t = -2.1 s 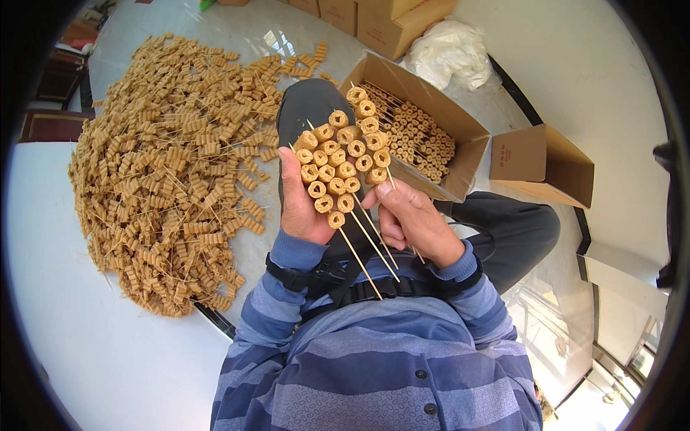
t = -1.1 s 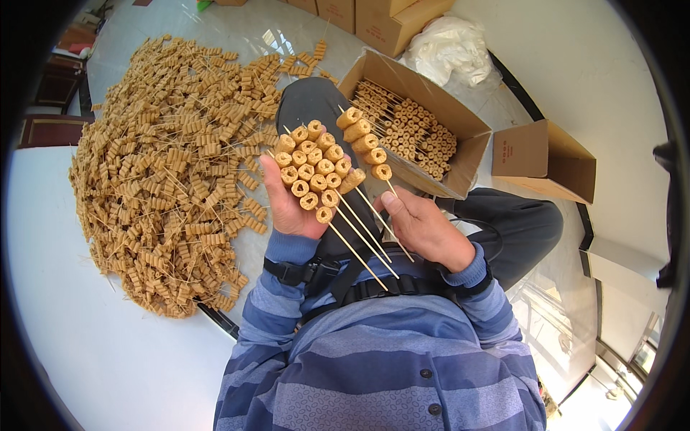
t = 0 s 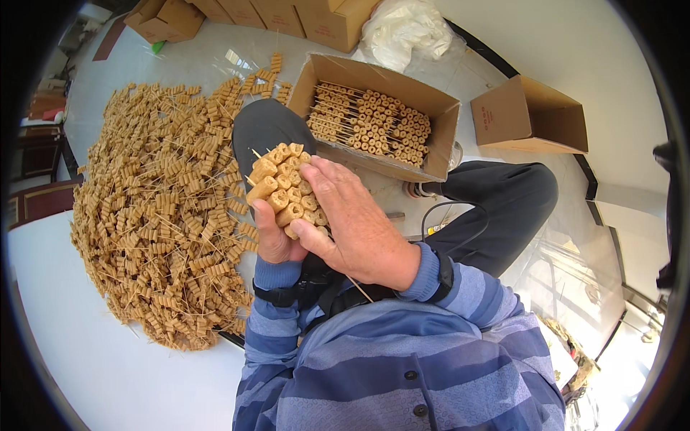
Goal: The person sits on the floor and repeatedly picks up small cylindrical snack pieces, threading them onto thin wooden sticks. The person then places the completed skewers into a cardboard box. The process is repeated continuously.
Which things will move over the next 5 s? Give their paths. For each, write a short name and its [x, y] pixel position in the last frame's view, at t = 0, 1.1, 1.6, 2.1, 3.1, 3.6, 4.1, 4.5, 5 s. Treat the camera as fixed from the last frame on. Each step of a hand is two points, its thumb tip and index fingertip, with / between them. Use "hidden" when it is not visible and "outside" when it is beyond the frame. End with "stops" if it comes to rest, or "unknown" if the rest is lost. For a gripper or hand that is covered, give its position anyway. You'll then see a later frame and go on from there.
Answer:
bunch of snack skewers: [287, 189] [345, 106] [339, 109] [325, 124] hidden hidden hidden hidden hidden
bunch of snack skewers: hidden hidden hidden hidden hidden hidden [158, 213] [174, 179] [207, 135]
left hand: [249, 204]/[288, 160] [338, 111]/[350, 86] [188, 176]/[200, 148] [224, 215]/[225, 202] [268, 257]/[267, 252] [178, 243]/[174, 255] [177, 220]/[185, 219] [210, 223]/[227, 218] [190, 236]/[195, 246]
right hand: [297, 233]/[311, 167] [338, 133]/[357, 91] [345, 131]/[352, 86] [331, 145]/[333, 105] [358, 121]/[358, 102] [363, 103]/[362, 92] [342, 91]/[346, 80] [198, 210]/[205, 201] [217, 184]/[218, 197]

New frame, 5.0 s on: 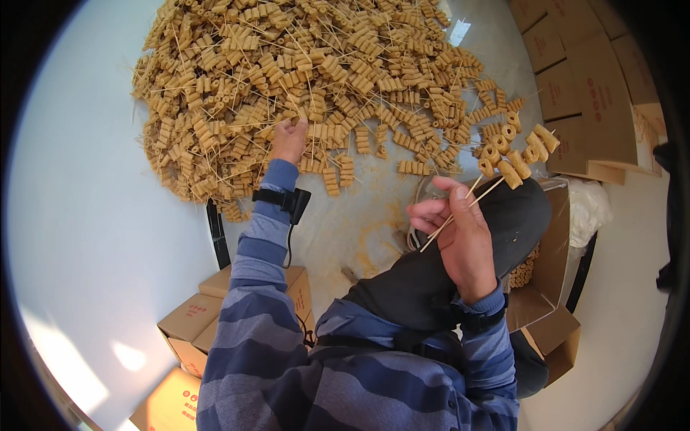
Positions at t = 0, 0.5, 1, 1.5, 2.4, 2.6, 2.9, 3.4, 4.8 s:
bunch of snack skewers: [515, 154] [504, 149] [473, 138] [483, 142] [481, 140] [500, 157] [549, 201] [552, 259] [504, 275]
left hand: [308, 115]/[293, 121] [298, 105]/[288, 102] [387, 191]/[396, 197] [393, 219]/[394, 212] [403, 209]/[404, 223] [441, 248]/[438, 262] [472, 283]/[468, 265] [524, 249]/[538, 215] [501, 279]/[529, 242]
right hand: [463, 188]/[435, 181] [456, 189]/[427, 183] [437, 182]/[414, 175] [456, 183]/[439, 187] [454, 176]/[432, 177] [473, 207]/[448, 204] [512, 249]/[497, 247] [514, 305]/[497, 298] [509, 332]/[481, 316]

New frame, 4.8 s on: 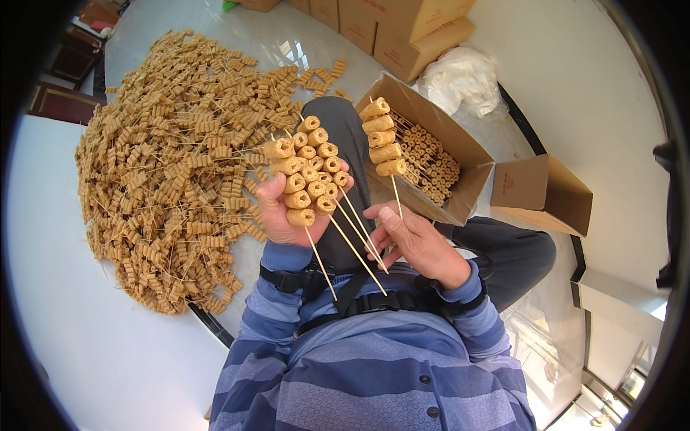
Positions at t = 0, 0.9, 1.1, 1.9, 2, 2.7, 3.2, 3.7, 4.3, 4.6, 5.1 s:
bunch of snack skewers: [310, 175] [316, 183] [318, 185] [328, 184] [327, 182] [352, 160] [421, 111] [387, 109] stops
left hand: [276, 176]/[317, 138] [280, 184]/[323, 131] [282, 189]/[325, 135] [272, 187]/[339, 135] [277, 186]/[332, 133] [327, 185]/[354, 141] [320, 82]/[317, 61] [328, 98]/[331, 82] [330, 105]/[342, 95] stops
right hand: [385, 209]/[366, 222] [390, 216]/[380, 225] [390, 217]/[392, 225] [378, 237]/[359, 261] [383, 229]/[371, 220] [339, 204]/[373, 131] [414, 130]/[445, 90] [393, 131]/[402, 96] [389, 130]/[393, 106] [396, 131]/[395, 110] [390, 128]/[392, 110]

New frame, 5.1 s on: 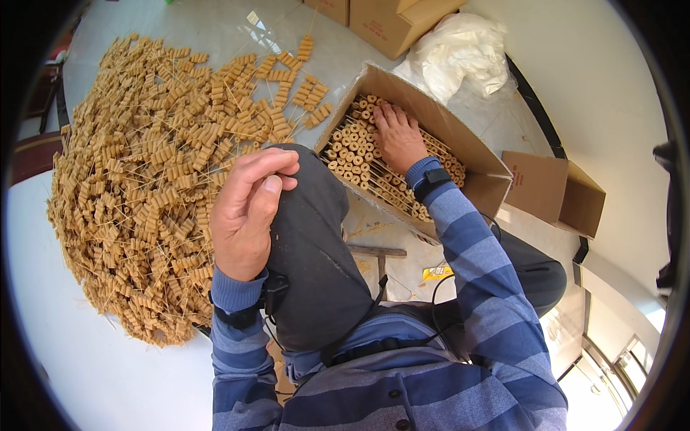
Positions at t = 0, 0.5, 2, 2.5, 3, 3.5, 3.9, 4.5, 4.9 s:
left hand: [272, 179]/[288, 156] [267, 178]/[284, 157] [259, 174]/[272, 155] [240, 167]/[247, 145] [237, 157]/[243, 134] [240, 159]/[247, 139] [243, 181]/[248, 158] [246, 282]/[245, 277] [198, 300]/[201, 296]
right hand: [378, 131]/[378, 107] [385, 146]/[380, 123] [375, 140]/[370, 121] [375, 149]/[373, 138] [354, 173]/[360, 168] [356, 184]/[355, 182] [345, 177]/[353, 179] [402, 204]/[401, 199] [428, 195]/[429, 189]

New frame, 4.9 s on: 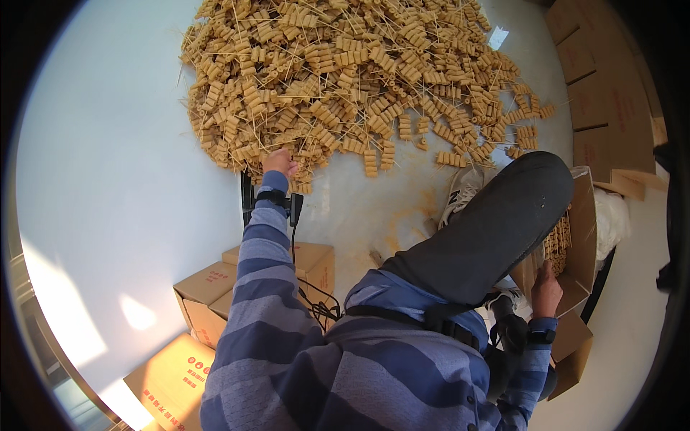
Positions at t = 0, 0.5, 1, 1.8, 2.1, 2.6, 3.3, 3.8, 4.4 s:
bunch of snack skewers: hidden hidden [271, 100] [333, 59] [362, 46] [470, 80] [528, 122] [658, 188] [484, 205]
left hand: [285, 150]/[289, 150] [270, 117]/[259, 129] [271, 110]/[278, 117] [339, 92]/[346, 105] [363, 101]/[368, 124] [452, 167]/[438, 197] [479, 213]/[472, 236] [452, 211]/[451, 219] [427, 226]/[418, 226]
right hand: [540, 270]/[544, 268] [542, 280]/[547, 272] [543, 281]/[547, 275] [569, 272]/[571, 264] [573, 245]/[579, 230] [566, 167]/[505, 203] [499, 188]/[471, 180] [603, 205]/[592, 194] [507, 258]/[497, 272]

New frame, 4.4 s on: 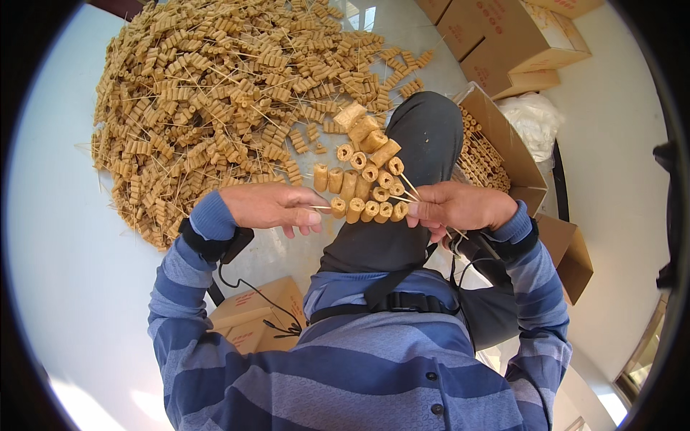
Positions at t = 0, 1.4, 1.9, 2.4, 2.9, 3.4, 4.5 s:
bunch of snack skewers: [364, 172] [433, 136] [423, 123] [430, 131] [483, 162] [486, 179] [460, 186]
left hand: [317, 217]/[321, 221] [153, 220]/[144, 223] [173, 183]/[176, 183] [390, 194]/[395, 183] [430, 126]/[427, 110] [456, 166]/[468, 145] [430, 164]/[462, 157]
right hand: [409, 206]/[414, 224] [448, 183]/[443, 201] [423, 171]/[410, 184] [413, 193]/[400, 199] [459, 219]/[446, 225] [471, 229]/[450, 236] [463, 239]/[431, 244]

